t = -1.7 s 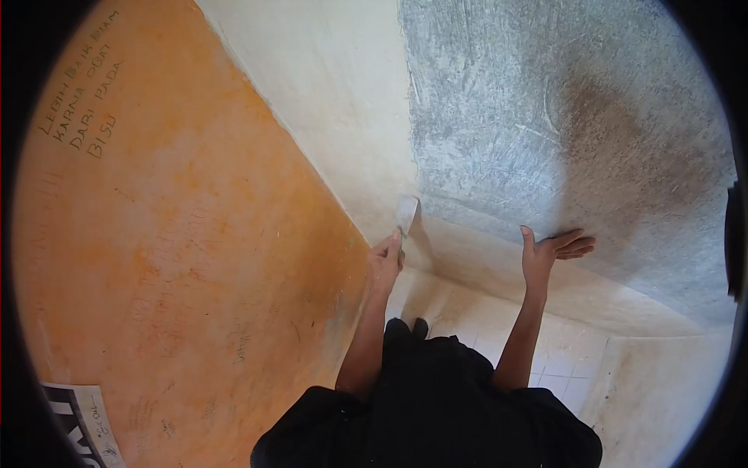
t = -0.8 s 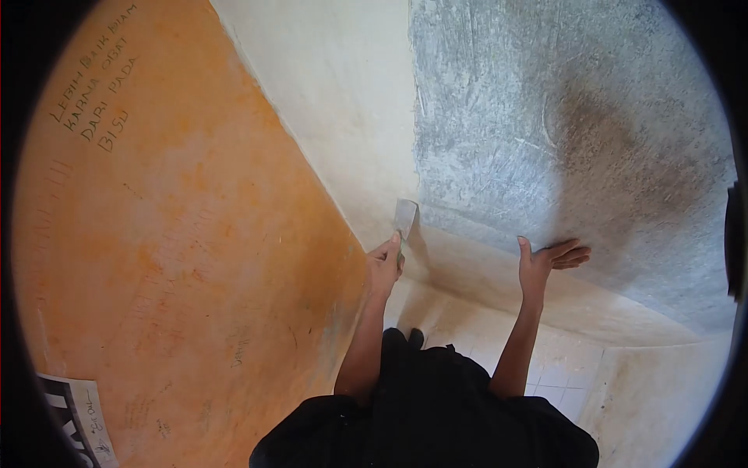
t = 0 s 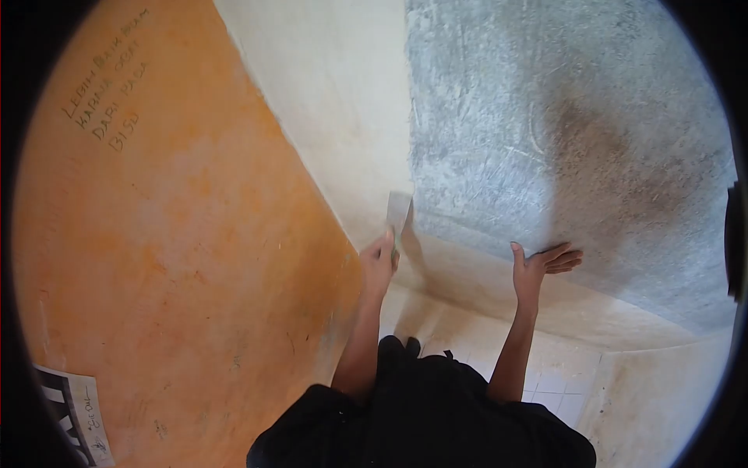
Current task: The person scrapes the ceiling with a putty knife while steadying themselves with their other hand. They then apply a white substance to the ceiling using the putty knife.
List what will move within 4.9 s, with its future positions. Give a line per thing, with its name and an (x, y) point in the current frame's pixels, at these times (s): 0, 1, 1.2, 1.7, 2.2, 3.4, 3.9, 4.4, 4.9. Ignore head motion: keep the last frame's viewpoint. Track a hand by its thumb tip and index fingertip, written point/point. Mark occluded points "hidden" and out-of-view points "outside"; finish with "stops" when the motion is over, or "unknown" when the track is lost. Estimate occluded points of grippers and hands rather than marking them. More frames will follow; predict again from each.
putty knife with green handle: (396, 219) (401, 235) (401, 240) (397, 219) (399, 225) (400, 220) (390, 240) (401, 241) (398, 240)
left hand: (389, 234)/(395, 255) (394, 247)/(404, 260) (395, 249)/(402, 266) (387, 233)/(395, 256) (390, 236)/(399, 256) (388, 228)/(397, 251) (381, 255)/(386, 270) (391, 253)/(398, 263) (390, 251)/(398, 267)

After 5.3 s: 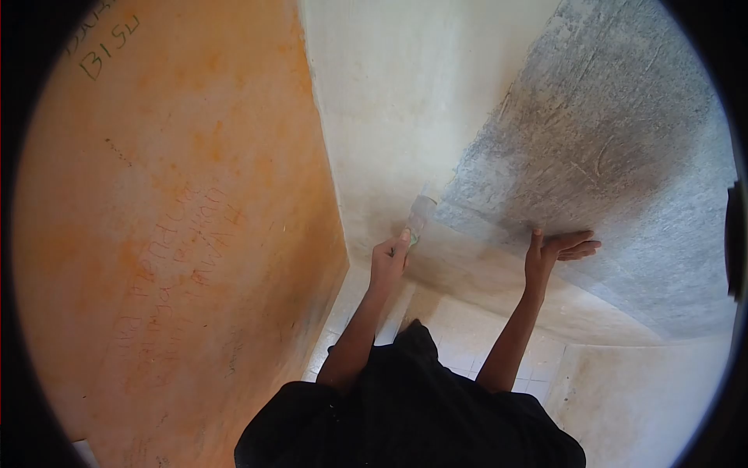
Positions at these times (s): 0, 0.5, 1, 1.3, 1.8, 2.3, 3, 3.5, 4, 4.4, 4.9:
putty knife with green handle: (418, 221) (411, 228) (415, 223) (416, 222) (418, 216) (416, 221) (428, 200) (430, 196) (422, 215) stops
left hand: (406, 236)/(411, 254) (401, 241)/(408, 254) (403, 238)/(409, 246) (404, 236)/(410, 243) (408, 229)/(413, 239) (405, 235)/(409, 244) (415, 218)/(419, 232) (416, 216)/(418, 238) (411, 226)/(415, 247) (411, 222)/(416, 245) (409, 225)/(412, 253)

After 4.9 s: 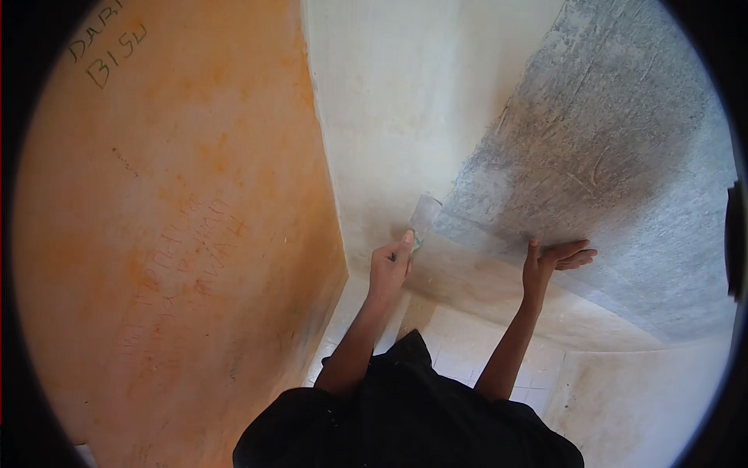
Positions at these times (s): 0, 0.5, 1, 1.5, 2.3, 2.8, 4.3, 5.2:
putty knife with green handle: (421, 222) (422, 226) (422, 222) (426, 220) (428, 217) (440, 214) (410, 239) (410, 239)
left hand: (408, 237)/(411, 264) (412, 237)/(415, 264) (411, 236)/(414, 264) (414, 233)/(417, 263) (417, 228)/(421, 256) (425, 230)/(430, 248) (402, 253)/(406, 259) (403, 253)/(404, 264)

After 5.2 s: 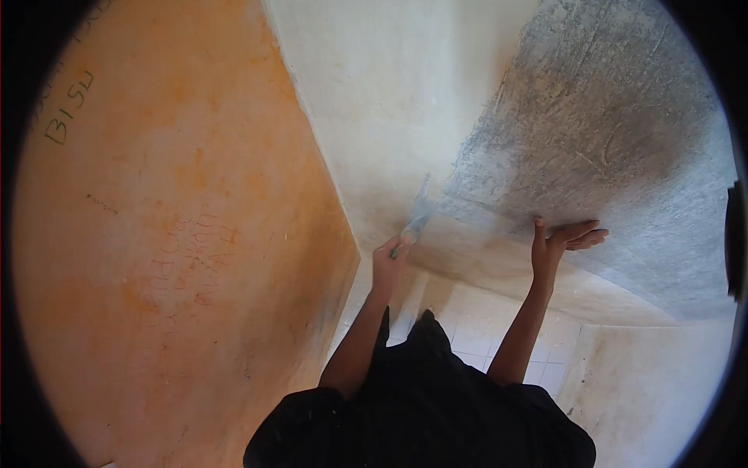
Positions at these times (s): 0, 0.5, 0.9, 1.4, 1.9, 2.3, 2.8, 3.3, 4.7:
putty knife with green handle: (415, 223) (426, 224) (420, 226) (419, 227) (423, 219) (423, 220) (426, 221) (430, 225) (429, 217)
left hand: (408, 238)/(410, 249) (418, 240)/(424, 257) (415, 242)/(421, 261) (417, 247)/(422, 267) (419, 234)/(428, 246) (418, 235)/(426, 246) (417, 238)/(425, 249) (422, 241)/(430, 254) (422, 229)/(423, 251)
right hand: (543, 223)/(602, 234) (570, 230)/(627, 237) stops

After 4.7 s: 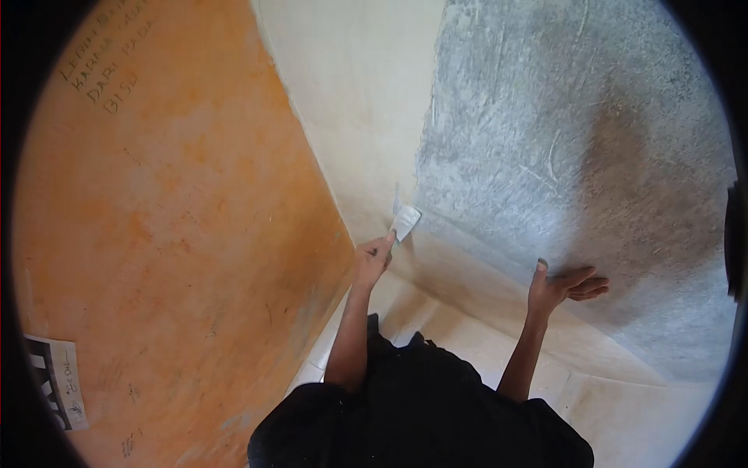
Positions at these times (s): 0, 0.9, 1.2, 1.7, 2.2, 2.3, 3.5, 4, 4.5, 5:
putty knife with green handle: (402, 226) (400, 226) (400, 225) (407, 213) (429, 226) (426, 225) (414, 222) (409, 243) (411, 241) (412, 229)
left hand: (392, 236)/(392, 257) (392, 237)/(397, 255) (391, 237)/(396, 252) (400, 228)/(404, 240) (413, 239)/(412, 232) (414, 240)/(414, 233) unknown

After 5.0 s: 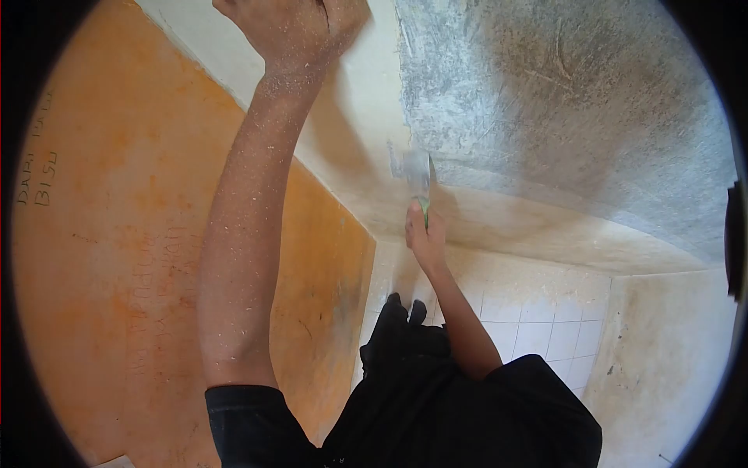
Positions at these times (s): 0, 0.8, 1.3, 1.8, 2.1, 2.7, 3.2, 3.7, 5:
putty knife with green handle: (420, 185) (413, 188) (414, 195) (412, 190) (414, 191) (418, 189) (417, 188) (411, 165) (402, 176)
left hand: outside (329, 36)/outside (324, 75)/(312, 28) (325, 75)/(317, 29) (324, 74)/(318, 28) (353, 114)/(283, 85) (354, 116)/(285, 86) unknown
right hand: (411, 212)/(409, 229) (410, 204)/(408, 223) (406, 211)/(406, 230) (406, 208)/(403, 227) (408, 207)/(403, 225) (411, 200)/(409, 220) (411, 207)/(407, 227) (406, 183)/(404, 205) (409, 212)/(412, 186)

